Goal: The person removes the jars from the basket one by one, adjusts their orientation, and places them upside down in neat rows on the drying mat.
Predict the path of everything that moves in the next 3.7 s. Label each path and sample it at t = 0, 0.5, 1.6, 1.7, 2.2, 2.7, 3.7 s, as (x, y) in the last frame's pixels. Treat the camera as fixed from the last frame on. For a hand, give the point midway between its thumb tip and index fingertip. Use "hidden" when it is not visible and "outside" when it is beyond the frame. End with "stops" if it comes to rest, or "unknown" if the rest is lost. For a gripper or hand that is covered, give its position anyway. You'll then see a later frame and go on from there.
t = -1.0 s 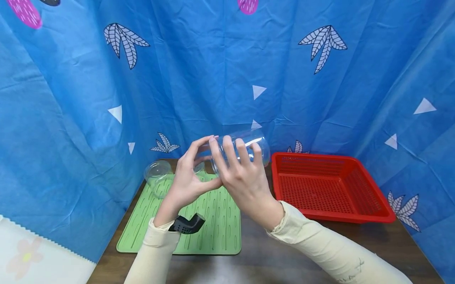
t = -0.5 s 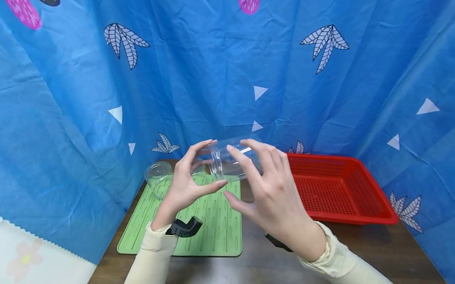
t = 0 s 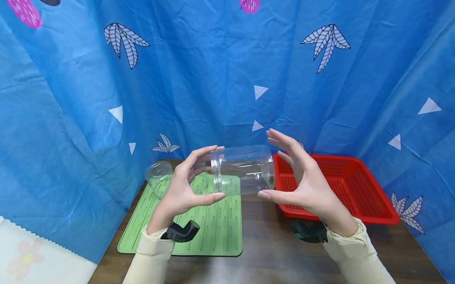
clear plastic jar: (242, 170) (244, 177) (242, 157) (239, 156) (231, 151) (225, 161) (219, 173)
left hand: (219, 172) (220, 174) (190, 190) (185, 192) (160, 212) (148, 233) (150, 236)
right hand: (265, 164) (259, 172) (248, 149) (244, 147) (231, 145) (224, 153) (212, 164)

